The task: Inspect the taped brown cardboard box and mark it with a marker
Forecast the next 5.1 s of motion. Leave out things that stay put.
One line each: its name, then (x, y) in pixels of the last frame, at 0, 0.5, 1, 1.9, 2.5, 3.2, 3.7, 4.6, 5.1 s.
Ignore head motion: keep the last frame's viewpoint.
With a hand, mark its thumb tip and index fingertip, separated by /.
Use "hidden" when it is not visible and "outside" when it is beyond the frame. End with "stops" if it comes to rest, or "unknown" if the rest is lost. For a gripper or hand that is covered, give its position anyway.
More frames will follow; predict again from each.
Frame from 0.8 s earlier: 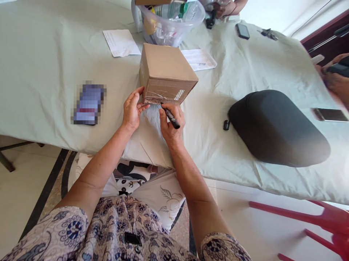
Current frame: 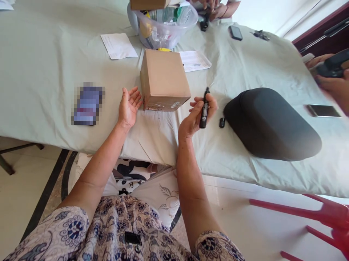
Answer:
black marker: (204, 109) (188, 107) (187, 109) (196, 120) stops
smartphone with lit timer screen: (88, 105) (88, 105) (88, 105) (106, 113) (115, 118) (139, 119) (151, 123) (86, 104) (86, 105)
left hand: (121, 86)/(137, 88) (126, 86)/(138, 91) (109, 90)/(107, 88) unknown
right hand: (202, 103)/(204, 93) (183, 102)/(180, 101) (187, 115)/(182, 103) (201, 107)/(210, 94) (187, 104)/(178, 103) (148, 149)/(143, 134) (148, 150)/(143, 139) (150, 140)/(145, 132) (200, 100)/(188, 101)

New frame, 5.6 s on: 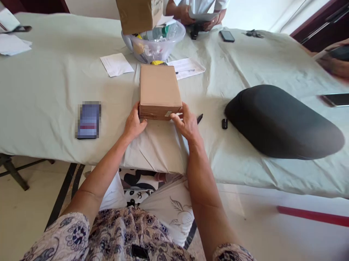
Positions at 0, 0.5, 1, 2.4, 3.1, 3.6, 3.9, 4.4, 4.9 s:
taped brown cardboard box: (160, 92) (158, 91) (156, 90) (158, 95) (163, 96) (165, 92) (167, 89) (161, 76) (160, 76)
left hand: (145, 120)/(140, 101) (154, 117)/(131, 93) (141, 111)/(130, 95) (150, 115)/(128, 94) (141, 116)/(131, 92) (132, 110)/(139, 100) (130, 108)/(141, 104) (131, 103)/(146, 103) (130, 103)/(146, 105)
right hand: (170, 114)/(175, 103) (158, 118)/(181, 93) (164, 116)/(180, 96) (149, 127)/(157, 118) (196, 104)/(195, 99) (203, 103)/(194, 103) (199, 103)/(198, 94) (160, 117)/(165, 110) (152, 123)/(160, 109)

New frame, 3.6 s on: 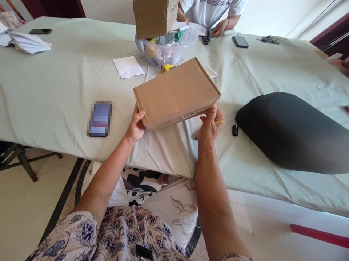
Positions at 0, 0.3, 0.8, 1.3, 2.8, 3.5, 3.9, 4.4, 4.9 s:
taped brown cardboard box: (176, 95) (178, 92) (173, 79) (172, 79) (171, 91) (176, 97) (173, 96) (168, 102) (170, 105)
left hand: (143, 110)/(149, 101) (141, 108)/(151, 105) (141, 104)/(156, 105) (141, 104)/(155, 107) unknown
right hand: (214, 107)/(203, 107) (210, 107)/(209, 98) (169, 119)/(174, 112) (161, 124)/(169, 111) (209, 106)/(198, 112) (176, 117)/(211, 97) (177, 114)/(213, 96) (205, 109)/(194, 111) (200, 109)/(197, 107)

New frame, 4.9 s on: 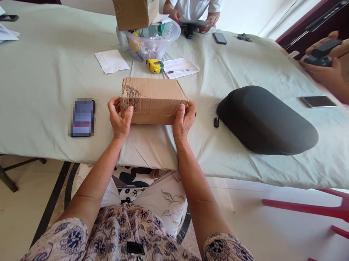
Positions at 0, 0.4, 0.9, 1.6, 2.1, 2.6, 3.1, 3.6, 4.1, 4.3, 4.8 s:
taped brown cardboard box: (154, 101) (152, 101) (149, 101) (145, 105) (150, 107) (145, 106) (142, 106) (143, 106) (142, 105) (142, 106) (143, 109)
left hand: (131, 108)/(120, 100) (139, 110)/(123, 102) (138, 108)/(120, 101) (125, 103)/(115, 102) (125, 108)/(119, 103) (122, 104)/(114, 92) (124, 110)/(122, 96) (124, 107)/(123, 95) (141, 128)/(136, 111) (140, 128)/(139, 114) (143, 133)/(141, 116)
right hand: (183, 104)/(181, 102) (167, 107)/(178, 102) (172, 107)/(176, 102) (174, 107)/(176, 96) (184, 102)/(183, 97) (175, 106)/(175, 113) (173, 108)/(172, 114) (172, 112)/(170, 119) (150, 123)/(165, 115) (145, 126)/(165, 116) (154, 126)/(166, 121)

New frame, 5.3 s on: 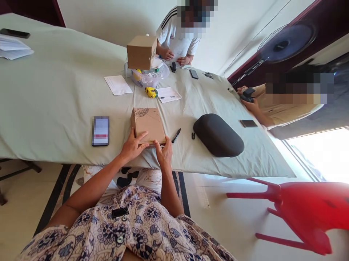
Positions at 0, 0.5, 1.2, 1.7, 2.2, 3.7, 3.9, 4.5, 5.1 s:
taped brown cardboard box: (148, 127) (148, 127) (148, 126) (157, 125) (155, 124) (153, 128) (153, 129) (148, 128) (148, 124)
left hand: (148, 144)/(146, 132) (148, 144)/(145, 132) (144, 142)/(142, 134) (143, 142)/(140, 139) (146, 139)/(140, 127) (147, 147)/(141, 129) (145, 148)/(140, 129) (138, 144)/(129, 125) (138, 139)/(126, 121)
right hand: (155, 141)/(163, 136) (153, 142)/(161, 135) (161, 144)/(158, 137) (157, 141)/(155, 137) (162, 140)/(160, 138) (168, 125)/(172, 121) (176, 125)/(171, 127) (171, 132)/(167, 131) (143, 149)/(143, 144)

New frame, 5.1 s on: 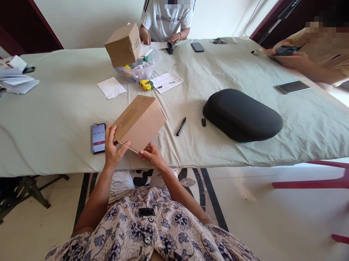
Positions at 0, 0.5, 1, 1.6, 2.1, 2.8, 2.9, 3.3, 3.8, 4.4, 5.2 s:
taped brown cardboard box: (140, 124) (139, 121) (142, 119) (143, 122) (142, 123) (142, 123) (140, 123) (145, 122) (147, 123) (143, 124) (140, 124)
left hand: (130, 142)/(117, 126) (136, 142)/(119, 125) (138, 139)/(132, 135) (141, 140)/(130, 136) (133, 141)/(129, 137) (129, 144)/(130, 141) (129, 144)/(130, 142) (135, 143)/(127, 136) (136, 141)/(126, 133) (125, 138)/(125, 133) (120, 130)/(119, 125)
right hand: (140, 151)/(142, 145) (136, 150)/(140, 145) (149, 141)/(155, 134) (147, 137)/(158, 136) (155, 135)/(155, 137) (155, 145)/(156, 146) (156, 144)/(156, 147) (152, 146)/(152, 142) (140, 147)/(137, 144) (153, 131)/(157, 126) (163, 121)/(165, 129)

